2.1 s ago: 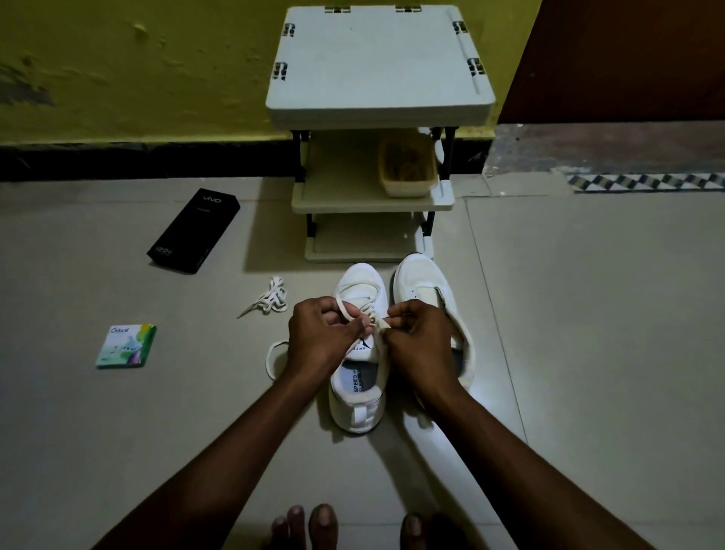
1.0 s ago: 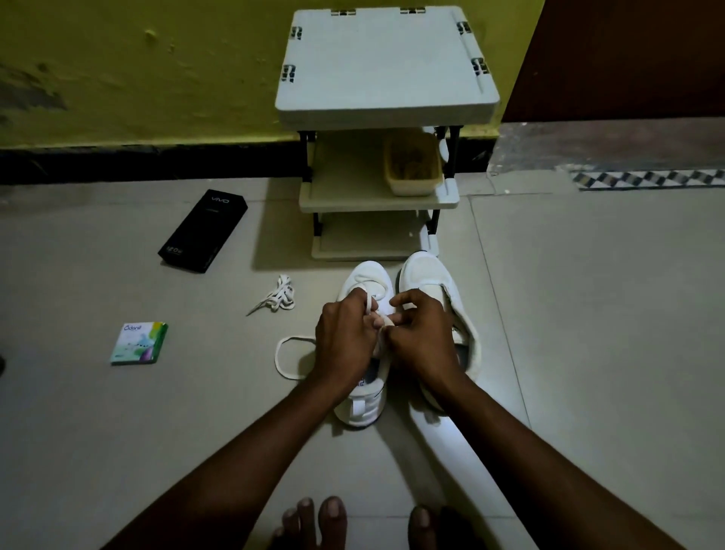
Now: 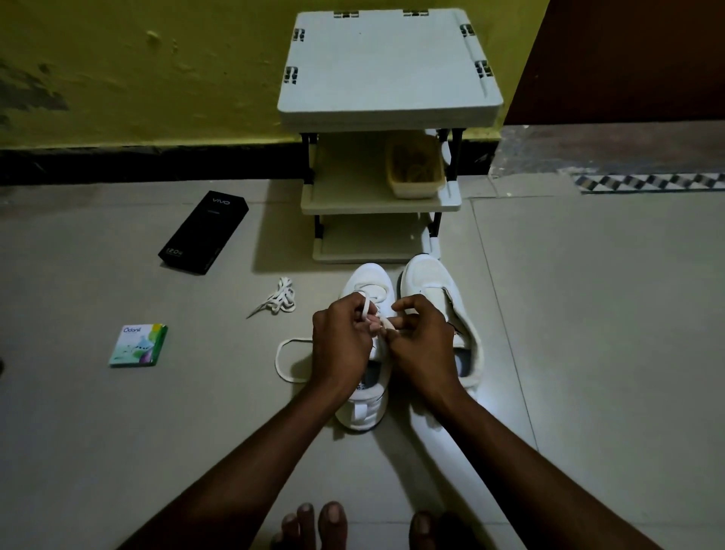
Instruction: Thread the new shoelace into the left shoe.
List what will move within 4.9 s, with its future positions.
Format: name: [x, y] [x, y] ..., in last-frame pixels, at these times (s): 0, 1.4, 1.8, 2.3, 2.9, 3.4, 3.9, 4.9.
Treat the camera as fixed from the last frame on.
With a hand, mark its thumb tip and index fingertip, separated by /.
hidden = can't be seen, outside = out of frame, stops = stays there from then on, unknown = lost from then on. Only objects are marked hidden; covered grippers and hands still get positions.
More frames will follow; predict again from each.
left hand: [370, 325]/[375, 320] [371, 320]/[374, 322] [376, 323]/[377, 324] [366, 335]/[350, 321] [372, 336]/[347, 310] [372, 335]/[352, 315] [378, 333]/[354, 319] [352, 287]/[343, 275]
right hand: [383, 329]/[395, 310] [382, 329]/[397, 310] [395, 324]/[397, 311] [390, 329]/[394, 313] [404, 334]/[398, 322] [401, 319]/[404, 313] [397, 307]/[399, 308] [411, 311]/[411, 304]

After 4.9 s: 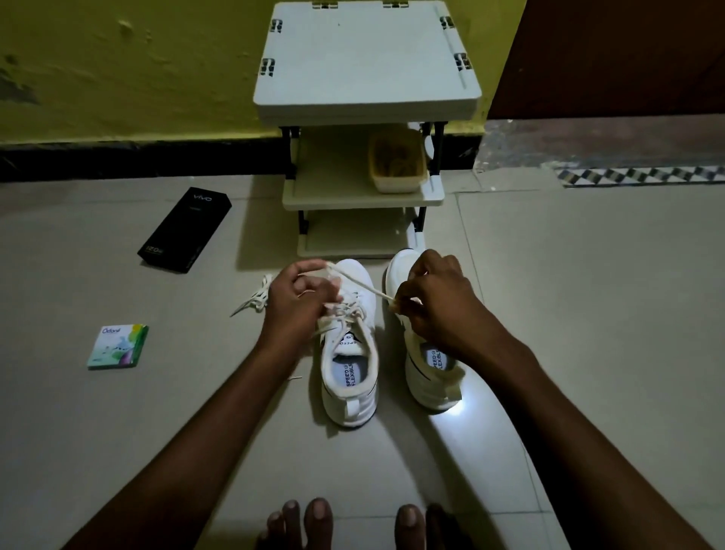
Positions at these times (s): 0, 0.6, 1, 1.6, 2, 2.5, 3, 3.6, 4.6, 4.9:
white shoelace: [351, 297] [351, 314] [341, 311] [339, 307] [340, 309] [340, 310] [337, 317] [323, 320] stops
left hand: [334, 283]/[326, 271] [332, 332]/[328, 328] [326, 334]/[325, 332] [324, 334]/[324, 332] [326, 334]/[328, 328] [319, 331]/[327, 328] [292, 325]/[298, 320] [274, 282]/[281, 298] [308, 325]/[305, 327] [301, 309]/[300, 302]
right hand: [394, 306]/[394, 299] [370, 323]/[371, 319] [350, 319]/[358, 321] [339, 332]/[349, 333] [335, 332]/[348, 336] [340, 326]/[348, 327] [357, 337]/[364, 312] [359, 336]/[362, 318] [361, 338]/[359, 307] [359, 336]/[359, 307]

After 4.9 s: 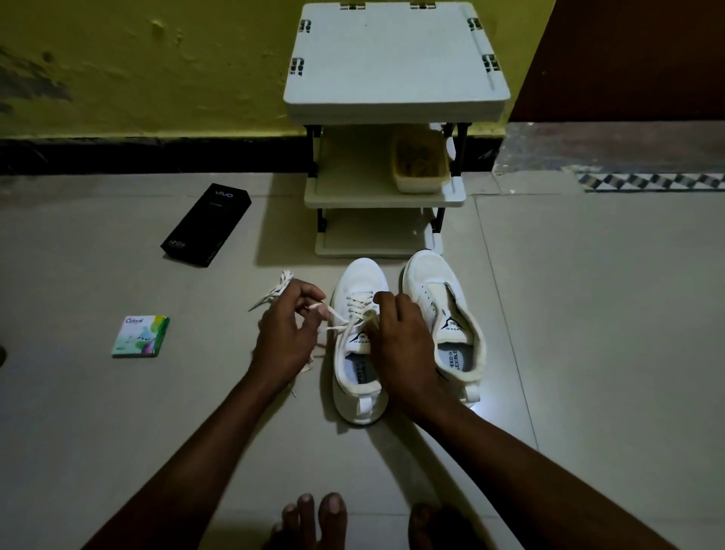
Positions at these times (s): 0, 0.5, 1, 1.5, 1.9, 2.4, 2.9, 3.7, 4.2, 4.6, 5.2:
white shoelace: [346, 319] [325, 281] [333, 300] [359, 307] [365, 310] stops
left hand: [321, 306]/[321, 298] [298, 286]/[307, 281] [294, 317]/[297, 318] [362, 324]/[350, 324] [367, 326]/[373, 317] [373, 318]/[375, 320] [373, 319]/[377, 322] [367, 318]/[373, 313] [366, 332]/[374, 332] [373, 334]/[371, 302] [369, 333]/[366, 311]
right hand: [377, 334]/[378, 305] [345, 275]/[340, 283] [368, 285]/[369, 271] [376, 327]/[385, 313] [388, 329]/[395, 316] [386, 328]/[396, 314] [383, 324]/[397, 315] [388, 327]/[390, 316] [389, 330]/[393, 310] [387, 327]/[392, 309] [394, 321]/[383, 269]

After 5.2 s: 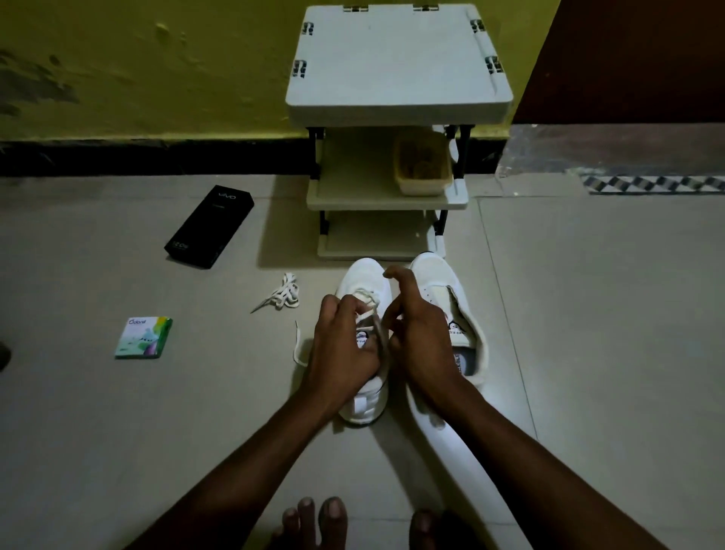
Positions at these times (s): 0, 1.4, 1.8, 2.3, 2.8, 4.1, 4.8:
white shoelace: [367, 307] [371, 312] [370, 314] [368, 311] [396, 304] [354, 315] [358, 305]
left hand: [370, 335]/[368, 313] [359, 334]/[364, 304] [360, 330]/[357, 294] [359, 330]/[366, 311] [398, 322]/[401, 298] [332, 342]/[335, 351] [328, 342]/[338, 337]
right hand: [395, 324]/[385, 272] [419, 304]/[411, 286] [416, 294]/[407, 298] [399, 310]/[402, 318] [405, 264]/[406, 277] [367, 330]/[358, 327] [360, 363]/[359, 360]

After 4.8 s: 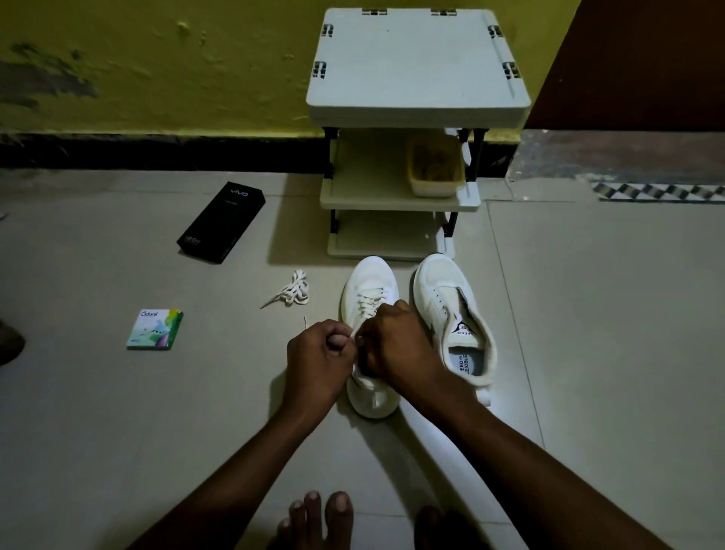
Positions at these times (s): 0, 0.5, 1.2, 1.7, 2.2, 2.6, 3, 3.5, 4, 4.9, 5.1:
white shoelace: [369, 304] [366, 302] [361, 309] [364, 302] [376, 293] [381, 295] [366, 303] [382, 292] [378, 297] [367, 309] [367, 312]
left hand: [339, 339]/[349, 335] [349, 336]/[352, 330] [343, 330]/[351, 330] [349, 337]/[354, 329] [340, 339]/[352, 327] [342, 336]/[352, 328] [349, 337]/[353, 331] [342, 328]/[350, 327] [350, 324]/[353, 327] [355, 320]/[355, 327] [346, 318]/[349, 325]
right hand: [370, 361]/[370, 358] [367, 334]/[368, 324] [360, 330]/[361, 302] [364, 330]/[370, 303] [359, 336]/[359, 309] [359, 334]/[362, 299] [362, 331]/[371, 302] [366, 320]/[364, 298] [370, 338]/[371, 322] [374, 336]/[379, 335] [373, 334]/[379, 337]

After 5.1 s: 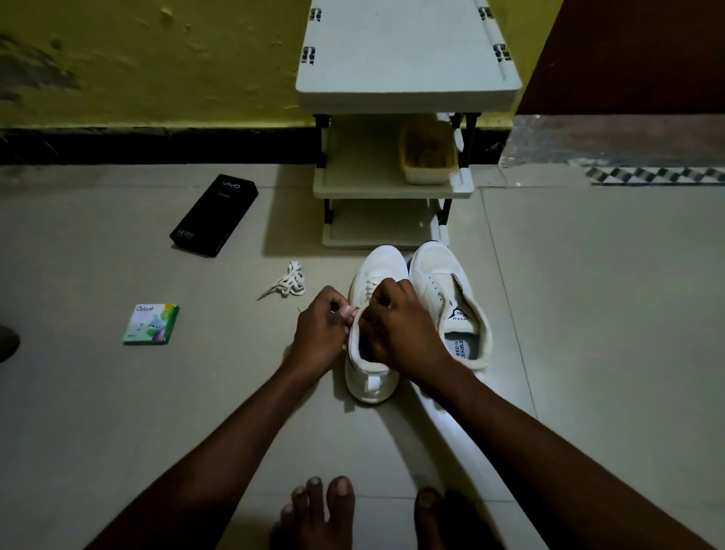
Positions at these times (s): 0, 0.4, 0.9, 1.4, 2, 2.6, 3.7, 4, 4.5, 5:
white shoelace: [362, 301] [339, 316] [350, 312] [357, 306] [357, 309] [342, 285] [379, 318] stops
left hand: [342, 308]/[345, 314] [284, 269]/[292, 278] [320, 268]/[322, 293] [346, 312]/[348, 305] [339, 298]/[338, 303] [308, 298]/[314, 299] [375, 333]/[378, 318] [374, 331]/[382, 323] [376, 329]/[388, 318] [381, 342]/[385, 323]
right hand: [369, 322]/[376, 325] [361, 334]/[369, 324] [369, 335]/[373, 313] [377, 335]/[380, 316] [376, 326]/[381, 313] [371, 273]/[373, 273] [387, 326]/[397, 315] [388, 323]/[400, 314] [386, 321]/[402, 312] [388, 322]/[409, 305]

